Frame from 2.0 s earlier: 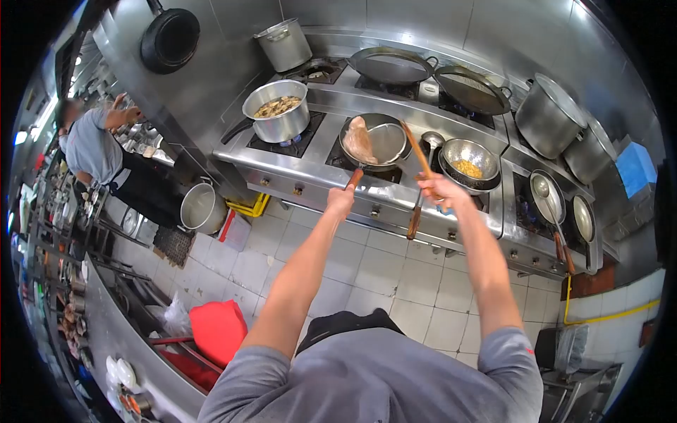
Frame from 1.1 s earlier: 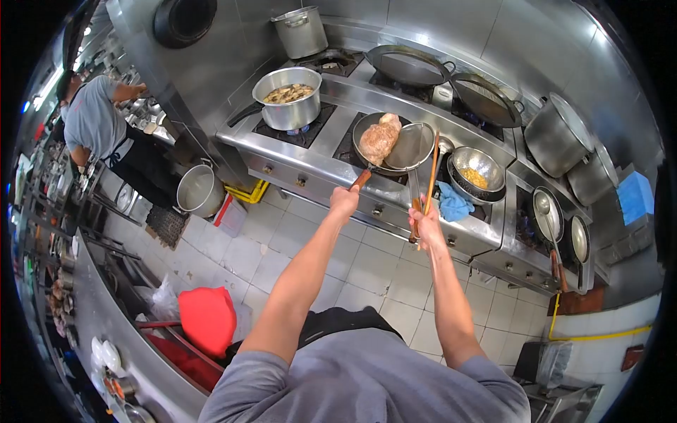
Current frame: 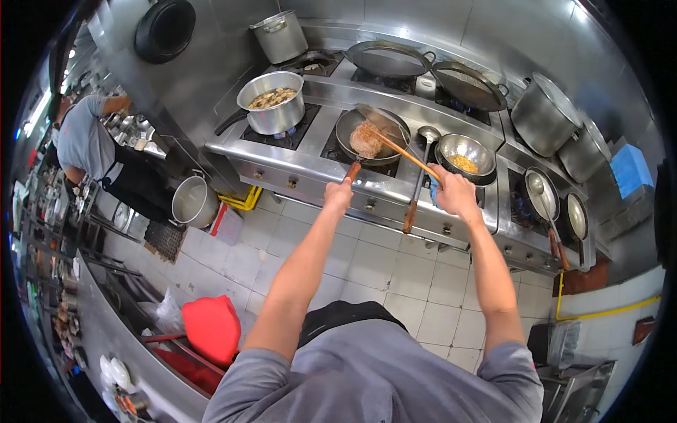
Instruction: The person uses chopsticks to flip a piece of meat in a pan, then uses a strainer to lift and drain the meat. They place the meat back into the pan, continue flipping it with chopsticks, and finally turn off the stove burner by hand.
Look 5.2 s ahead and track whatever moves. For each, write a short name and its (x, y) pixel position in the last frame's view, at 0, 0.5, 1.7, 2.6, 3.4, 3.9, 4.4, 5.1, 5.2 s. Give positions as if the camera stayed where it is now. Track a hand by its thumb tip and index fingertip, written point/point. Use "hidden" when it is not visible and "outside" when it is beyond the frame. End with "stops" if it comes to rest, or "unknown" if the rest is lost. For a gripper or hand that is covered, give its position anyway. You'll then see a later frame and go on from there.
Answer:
large piece of seared meat: (367, 139) (367, 133) (367, 132) (367, 132) (366, 131) (368, 133) (368, 130) (380, 136) (383, 136)
mesh strainer with wooden handle: (381, 122) (385, 107) (466, 152) (459, 135) stops
long wooden chopstick: (408, 157) (418, 148) (500, 199) (496, 214) (328, 138) (336, 130) (331, 129) (340, 137) (344, 138)
long wooden chopstick: (410, 155) (421, 146) (503, 200) (500, 215) (393, 157) (393, 164) (375, 162) (392, 158) (397, 160)
left hand: (349, 174)/(346, 186) (350, 172)/(353, 186) (329, 243)/(326, 241) (329, 242)/(331, 236) (307, 157)/(308, 156) (330, 130)/(326, 135) (316, 135)/(317, 133) (322, 148)/(323, 146) (326, 149)/(327, 146)
right hand: (439, 183)/(434, 164) (431, 176)/(433, 164) (487, 206)/(485, 208) (484, 223)/(480, 225) (410, 174)/(413, 172) (407, 171)/(412, 176) (386, 180)/(382, 189) (403, 175)/(405, 183) (408, 178)/(412, 184)

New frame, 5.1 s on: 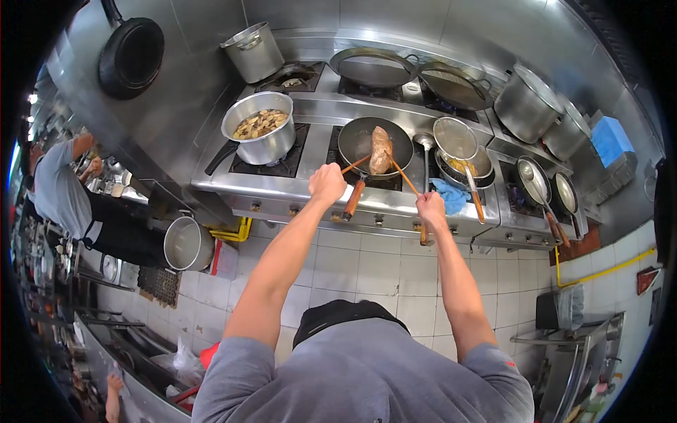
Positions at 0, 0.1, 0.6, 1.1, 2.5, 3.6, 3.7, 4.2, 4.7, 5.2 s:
long wooden chopstick: (354, 164) (359, 164) (356, 182) (350, 171) (356, 170) (293, 211) (288, 227) (272, 332) (282, 364) (302, 387)
long wooden chopstick: (405, 177) (409, 177) (410, 180) (407, 181) (396, 171) (399, 170) (398, 168) (390, 171) (399, 167) (410, 166)
left hand: (337, 178)/(336, 175) (342, 179)/(341, 175) (356, 190)/(356, 202) (358, 193)/(360, 205) (338, 180)/(337, 183) (280, 232)/(279, 233) (275, 250)/(274, 253) (265, 345)/(264, 349) (283, 378)/(285, 382) (307, 404)/(311, 407)
right hand: (419, 192)/(421, 199) (424, 194)/(426, 199) (422, 195)/(427, 196) (417, 199)/(420, 196) (412, 183)/(416, 184) (414, 192)/(417, 189) (413, 189)/(416, 187) (404, 182)/(404, 184) (416, 181)/(415, 181) (424, 181)/(424, 179)

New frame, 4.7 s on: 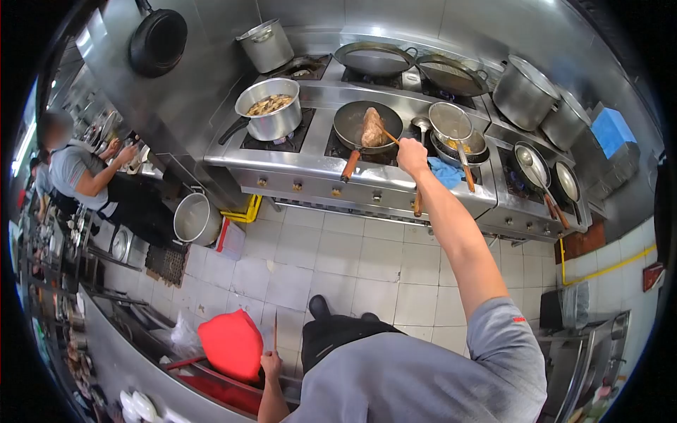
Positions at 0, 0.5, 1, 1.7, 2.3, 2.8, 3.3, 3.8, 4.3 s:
long wooden chopstick: (275, 333) (292, 357) (291, 351) (298, 308) (262, 362) (263, 382) stops
long wooden chopstick: (388, 134) (398, 132) (413, 180) (433, 358) (439, 325) (447, 326) (438, 328) (438, 330) (437, 306)
left hand: (274, 348)/(276, 353) (295, 375)/(299, 380) (294, 368)/(295, 370) (292, 330)/(290, 332) (266, 379)/(264, 385) (272, 402)/(270, 407) stops
right hand: (404, 147)/(404, 147) (411, 147)/(412, 146) (421, 216)/(424, 217) (427, 372)/(425, 374) (447, 337)/(445, 341) (460, 336)/(459, 341) (452, 338)/(451, 340) (453, 341)/(452, 342) (452, 318)/(451, 319)

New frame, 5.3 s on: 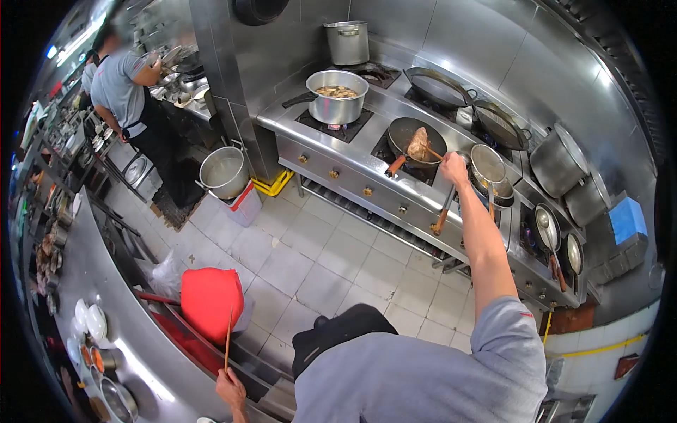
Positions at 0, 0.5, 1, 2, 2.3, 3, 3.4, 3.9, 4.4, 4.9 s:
long wooden chopstick: (434, 153) (428, 149) (428, 148) (431, 141) (425, 140) (422, 139) (419, 140) (418, 140) (419, 140) (426, 135)
right hand: (446, 160)/(445, 158) (437, 155)/(438, 153) (436, 148)/(438, 146) (444, 135)/(444, 133) (437, 134)/(438, 131) (429, 135)/(429, 131) (427, 136)/(426, 132) (426, 136)/(426, 131) (429, 129)/(430, 127) (435, 130)/(439, 127)

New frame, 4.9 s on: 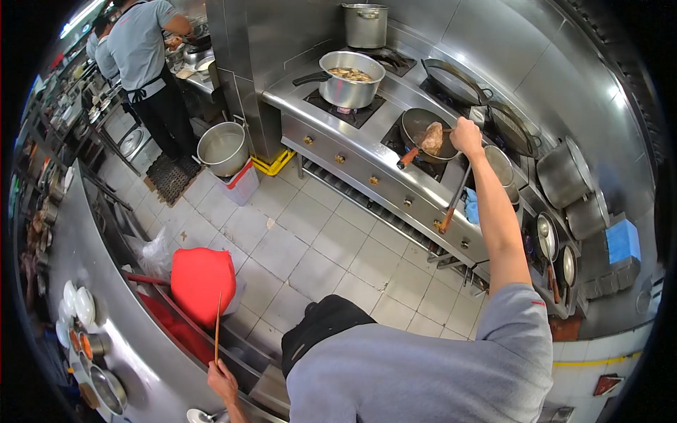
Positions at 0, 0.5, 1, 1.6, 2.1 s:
long wooden chopstick: (446, 131) (439, 158) (433, 159) stops
right hand: (456, 127)/(460, 125) (446, 169)/(446, 170) (433, 176)/(434, 176) stops

